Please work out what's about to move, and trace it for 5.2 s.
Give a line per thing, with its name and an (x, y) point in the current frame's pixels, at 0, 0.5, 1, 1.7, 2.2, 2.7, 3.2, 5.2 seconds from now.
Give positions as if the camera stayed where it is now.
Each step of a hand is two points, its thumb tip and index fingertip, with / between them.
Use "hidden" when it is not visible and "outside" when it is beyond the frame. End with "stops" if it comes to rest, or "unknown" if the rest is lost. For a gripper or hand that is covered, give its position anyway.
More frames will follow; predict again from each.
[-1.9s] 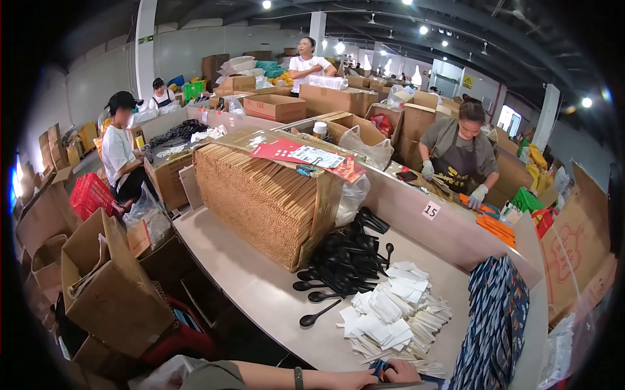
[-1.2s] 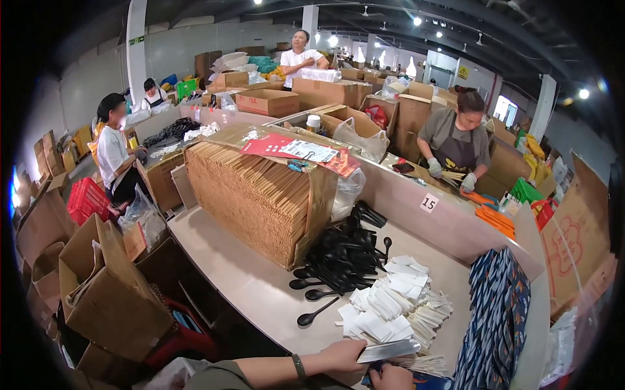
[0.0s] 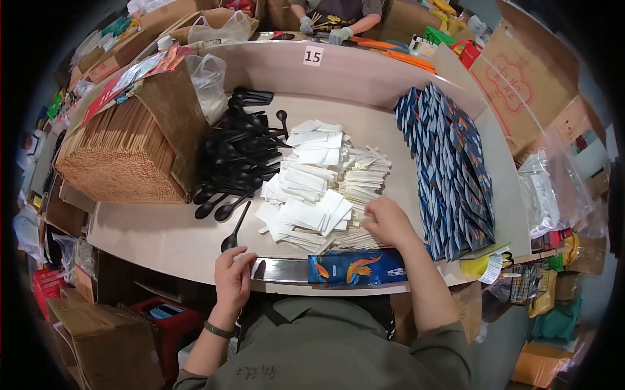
black plastic spoon: (236, 229) (238, 229) (238, 226) (238, 226) (235, 243) (267, 262) (267, 271) (276, 263)
white folded napkin: hidden hidden hidden (306, 215) (283, 249) (285, 274) (282, 261) (285, 250)
left hand: (247, 267)/(253, 258) (225, 254)/(226, 245) (226, 251)/(227, 244) (236, 233)/(236, 227) (250, 251)/(243, 250) (271, 270)/(266, 259) (261, 269)/(262, 265) (227, 244)/(230, 240)
right hand: (367, 218)/(370, 217) (374, 222)/(379, 219) (385, 214)/(391, 216) (321, 218)/(327, 217) (300, 254)/(303, 254) (322, 250)/(325, 251) (314, 273)/(313, 261) (318, 277)/(305, 267)

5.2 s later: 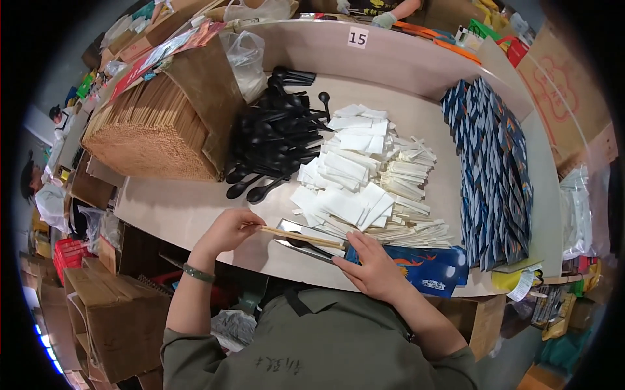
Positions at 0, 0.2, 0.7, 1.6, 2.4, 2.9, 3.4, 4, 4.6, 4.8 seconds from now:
metal scoop tray: (308, 241) (308, 241) (308, 241) (308, 241) (321, 274) (361, 243) (359, 235) (322, 266) (312, 258) (312, 258)
blue printed pouch: (408, 267) (398, 275) (397, 276) (401, 274) (401, 290) hidden hidden hidden hidden hidden
blue printed pouch: hidden hidden hidden hidden hidden (403, 260) (429, 267) (416, 265) (403, 264) (403, 264)
pair of wooden chopsticks: (301, 237) (322, 252) (315, 240) (336, 239) hidden hidden hidden hidden hidden hidden
left hand: (258, 228)/(261, 224) (305, 247)/(302, 241) (310, 242)/(292, 227) (336, 252)/(341, 236) (326, 265)/(327, 235) (338, 282)/(337, 263) (335, 259)/(328, 245) (299, 281)/(308, 248) (265, 245)/(262, 225) (250, 231)/(248, 218)
right hand: (349, 271)/(337, 259) (343, 277)/(333, 266) (344, 273)/(347, 256) (342, 277)/(342, 259) (342, 280)/(337, 263) (433, 236)/(442, 227) (367, 270)/(383, 267) (353, 263)/(360, 263) (418, 212)/(421, 210) (420, 201)/(423, 199)

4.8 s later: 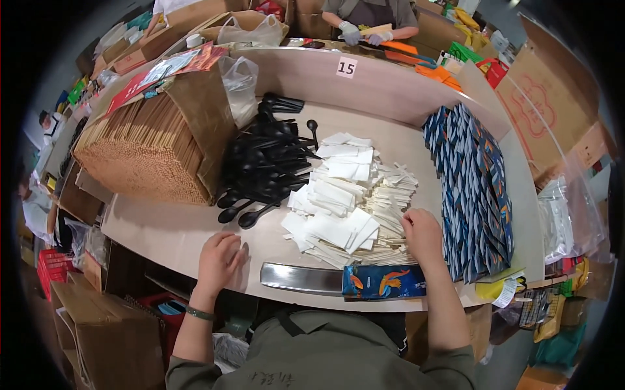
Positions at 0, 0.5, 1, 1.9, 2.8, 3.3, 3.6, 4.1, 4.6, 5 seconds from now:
metal scoop tray: (302, 279) (302, 279) (302, 279) (302, 279) (302, 279) (302, 279) (302, 279) (302, 279) (307, 254) (385, 315)
blue printed pouch: (389, 282) (389, 282) (389, 282) (401, 285) (402, 289) (394, 284) (389, 289) (394, 288) (485, 233) hidden
blue printed pouch: hidden hidden hidden hidden hidden hidden hidden hidden (396, 285) (411, 281)
black plastic spoon: (254, 214) (265, 214) (244, 230) hidden (304, 278) (304, 278) (305, 278) hidden hidden hidden
white folded napkin: hidden (334, 229) (323, 234) (323, 277) (316, 271) (316, 271) (311, 268) hidden hidden hidden
pair of wooden chopsticks: hidden hidden hidden hidden hidden (283, 266) (304, 270) hidden hidden hidden
left hand: (239, 253)/(237, 240) (262, 222)/(262, 215) (241, 244)/(241, 233) (307, 280)/(308, 276) (153, 142)/(155, 134) (240, 259)/(242, 257) (290, 271)/(288, 260) (332, 290)/(329, 268) (290, 281)/(279, 264) (352, 335)/(367, 305)
right hand: (402, 222)/(405, 220) (356, 228)/(356, 227) (339, 244)/(341, 243) (339, 297)/(333, 280) (338, 299)/(331, 288) (336, 297)/(327, 285) (329, 301)/(322, 284) (336, 297)/(338, 279) (399, 251)/(410, 251) (360, 300)/(357, 279)

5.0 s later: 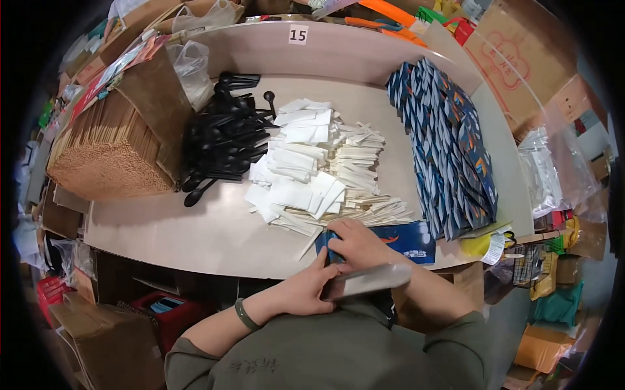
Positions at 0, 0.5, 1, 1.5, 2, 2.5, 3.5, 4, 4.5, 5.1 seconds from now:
metal scoop tray: (367, 281) (295, 253) (286, 258) (262, 253) stops
blue printed pouch: (389, 242) (385, 243) (360, 248) (360, 248) (360, 248) (360, 248) (363, 241) (373, 252) (374, 255) (362, 249)
black plastic spoon: (199, 193) (199, 193) (199, 193) (210, 189) (220, 211) (221, 201) (281, 257) (262, 258) stops
white folded napkin: hidden hidden hidden (298, 192) (282, 223) (272, 253) (283, 245) stops
left hand: (333, 305)/(345, 272) (274, 276)/(270, 246) (279, 257)/(274, 229) (211, 198)/(210, 187) (220, 226)/(217, 218) (225, 210)/(222, 206) (270, 255)/(268, 251) (124, 116)/(123, 117) (120, 132)/(120, 126) (214, 245)/(216, 242)
right hand: (339, 267)/(331, 246) (327, 247)/(335, 250) (367, 185)/(373, 185) (320, 193)/(321, 191) (298, 217)/(304, 213) (286, 256)/(290, 250) (307, 267)/(309, 248) (308, 271)/(296, 260) (311, 273)/(299, 264) (313, 270)/(293, 259)

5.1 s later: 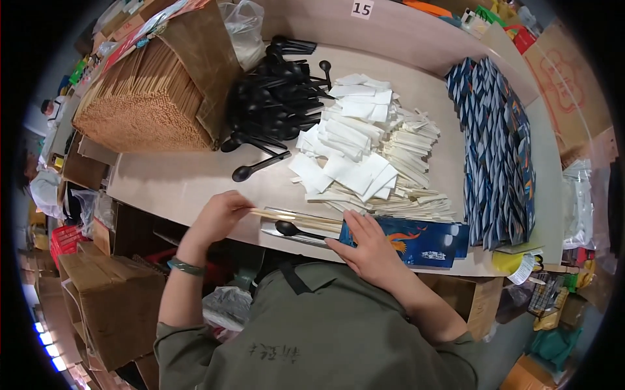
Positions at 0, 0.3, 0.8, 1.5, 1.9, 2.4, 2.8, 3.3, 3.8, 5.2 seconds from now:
metal scoop tray: (301, 229) (301, 229) (301, 229) (338, 203) (374, 233) (317, 242) (311, 233) (299, 227) stops
blue printed pouch: (402, 242) (399, 245) (403, 248) (541, 205) hidden hidden hidden hidden hidden hidden
blue printed pouch: hidden hidden hidden (415, 240) (429, 240) (416, 236) (408, 240) (408, 240) (408, 240) (393, 226)
black plastic spoon: (256, 167) (256, 167) (256, 167) (256, 167) (256, 167) (256, 167) (256, 167) (267, 163) (257, 177) (302, 231)
white folded napkin: hidden hidden hidden hidden hidden hidden (343, 169) (341, 162) (308, 229) (316, 224)
pair of wooden chopsticks: (296, 219) (308, 213) hidden hidden hidden hidden hidden hidden hidden hidden
left hand: (248, 211)/(250, 208) (301, 222)/(284, 202) (345, 243)/(348, 223) (310, 251)/(303, 232) (336, 268)/(341, 246) (301, 258)/(310, 225) (301, 226)/(297, 201) (264, 171)/(263, 161) (251, 191)/(251, 184) (163, 68)/(166, 69)
right hand: (346, 254)/(329, 239) (340, 255)/(342, 235) (343, 255)/(343, 233) (476, 170)/(488, 168) (362, 251)/(369, 235) (353, 238)/(359, 240) (340, 206)/(344, 200) (327, 178)/(332, 179) (329, 239)/(333, 235) (341, 253)/(335, 240)

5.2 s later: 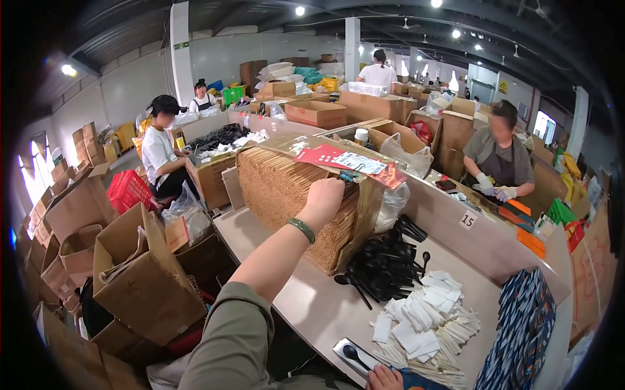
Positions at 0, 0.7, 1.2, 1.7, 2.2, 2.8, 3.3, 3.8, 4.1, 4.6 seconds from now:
metal scoop tray: (353, 357) (353, 357) (353, 357) (353, 357) (376, 365) (410, 385) (393, 363) (363, 377) (367, 363) (354, 357)
blue printed pouch: (417, 382) outside outside outside outside hidden hidden hidden hidden hidden
blue printed pouch: hidden hidden hidden hidden hidden outside outside outside outside (411, 389)
black plastic spoon: (356, 358) (356, 358) (370, 363) hidden hidden hidden hidden hidden hidden hidden
pair of wooden chopsticks: hidden (346, 349) (368, 351) hidden hidden hidden hidden hidden hidden hidden
left hand: (335, 192)/(336, 195) (320, 327)/(323, 327) (365, 353)/(351, 338) (375, 363)/(382, 352) (377, 366)/(392, 347) outside (364, 374)/(370, 356) (341, 381)/(361, 360) (363, 379)/(387, 358) (340, 319)/(344, 311)
right hand: (371, 385)/(373, 375) (374, 389)/(371, 374) (368, 388)/(383, 377) (371, 386)/(384, 376) (377, 385)/(381, 376) outside (388, 383)/(397, 388) (392, 384)/outside (392, 371)/(395, 374) (451, 352)/(455, 353)

